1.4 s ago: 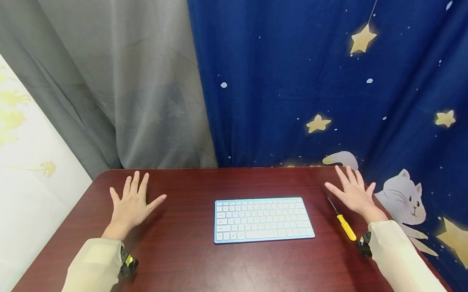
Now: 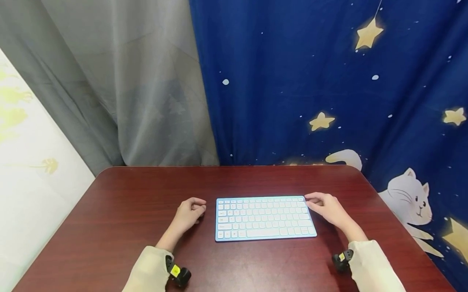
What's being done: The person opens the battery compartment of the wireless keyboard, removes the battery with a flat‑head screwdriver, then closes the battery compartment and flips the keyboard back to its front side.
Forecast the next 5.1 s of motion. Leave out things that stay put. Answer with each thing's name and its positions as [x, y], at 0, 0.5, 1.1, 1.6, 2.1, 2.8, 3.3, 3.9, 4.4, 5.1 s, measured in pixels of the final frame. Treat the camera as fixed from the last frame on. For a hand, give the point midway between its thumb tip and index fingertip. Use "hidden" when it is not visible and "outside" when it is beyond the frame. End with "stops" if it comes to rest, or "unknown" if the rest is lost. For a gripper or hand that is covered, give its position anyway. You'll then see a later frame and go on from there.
light blue wireless keyboard: [264, 218] [264, 218] [264, 218] [264, 217] [264, 217] [263, 214] [262, 213] [261, 210] [259, 208] [255, 205]
left hand: [200, 206] [209, 210] [211, 209] [211, 209] [212, 209] [210, 203] [210, 199] [210, 195] [207, 191] [204, 189]
right hand: [303, 202] [301, 207] [302, 206] [302, 206] [303, 205] [303, 203] [303, 202] [302, 199] [299, 197] [287, 200]

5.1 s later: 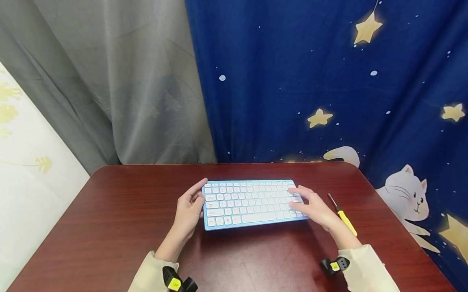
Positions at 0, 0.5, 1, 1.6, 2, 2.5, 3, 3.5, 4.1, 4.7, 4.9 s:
light blue wireless keyboard: [253, 204] [251, 202] [252, 202] [254, 201] [257, 201] [260, 193] [264, 189] [255, 181] [256, 174] [264, 169] [264, 167]
left hand: [201, 188] [200, 187] [201, 186] [203, 185] [206, 185] [211, 177] [215, 174] [220, 162] [227, 152] [230, 160] [234, 166]
right hand: [286, 198] [272, 204] [259, 215] [256, 220] [259, 217] [268, 208] [270, 203] [272, 198] [274, 193] [275, 189] [275, 188]

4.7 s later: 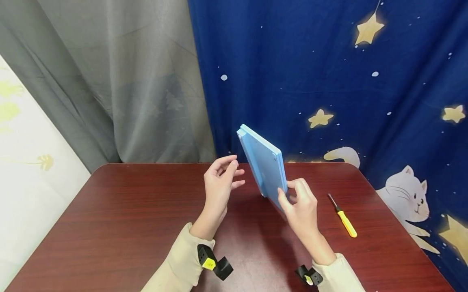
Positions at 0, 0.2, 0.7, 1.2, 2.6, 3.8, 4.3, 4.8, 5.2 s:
light blue wireless keyboard: [266, 168] [267, 167] [270, 166] [271, 166] [277, 164] [283, 164] [280, 168] [271, 169] [268, 173]
small light blue battery cover: hidden hidden hidden hidden hidden [289, 122] [289, 126] [284, 128] [284, 133]
left hand: [233, 159] [236, 165] [242, 179] [245, 192] [247, 201] [235, 194] [228, 194] [219, 191] [215, 192]
right hand: [277, 188] [278, 187] [279, 184] [278, 184] [281, 178] [291, 178] [290, 183] [294, 180] [303, 178]

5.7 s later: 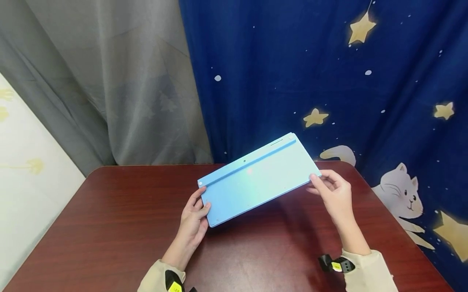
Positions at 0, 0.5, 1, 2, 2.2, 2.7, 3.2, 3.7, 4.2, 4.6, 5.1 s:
light blue wireless keyboard: [258, 180] [255, 186] [258, 194] [263, 207] [264, 209] [265, 213] stops
small light blue battery cover: [276, 142] [279, 151] [284, 164] [287, 184] [287, 187] [289, 193] stops
left hand: [205, 196] [201, 197] [204, 198] [215, 205] [217, 207] [219, 211] [219, 211] [219, 212] [219, 212] [222, 208] [247, 198]
right hand: [309, 178] [308, 178] [303, 179] [302, 196] [303, 199] [303, 206] stops

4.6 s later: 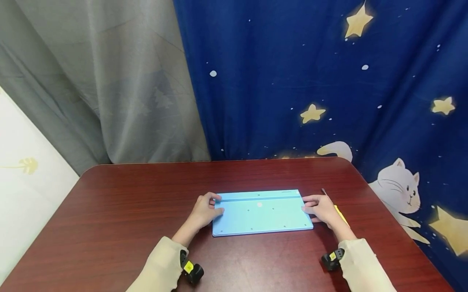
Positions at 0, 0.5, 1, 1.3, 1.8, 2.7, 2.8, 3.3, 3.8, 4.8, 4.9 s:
left hand: [218, 205] [243, 195] [263, 196] [270, 195] [280, 194] [281, 195] stops

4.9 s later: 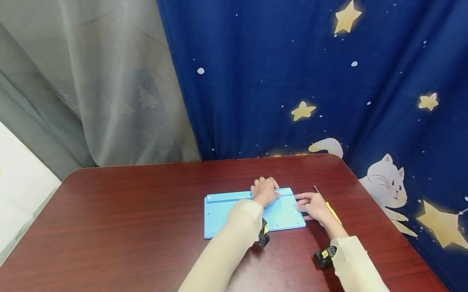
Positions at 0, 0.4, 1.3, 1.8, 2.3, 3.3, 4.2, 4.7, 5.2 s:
small light blue battery cover: [279, 191] [278, 191] [278, 191] [275, 185] [265, 183] [257, 184] [257, 184] [259, 184] hidden
left hand: [276, 194] [275, 192] [273, 190] [268, 184] [257, 181] [248, 183] [248, 183] [255, 185] [258, 189]

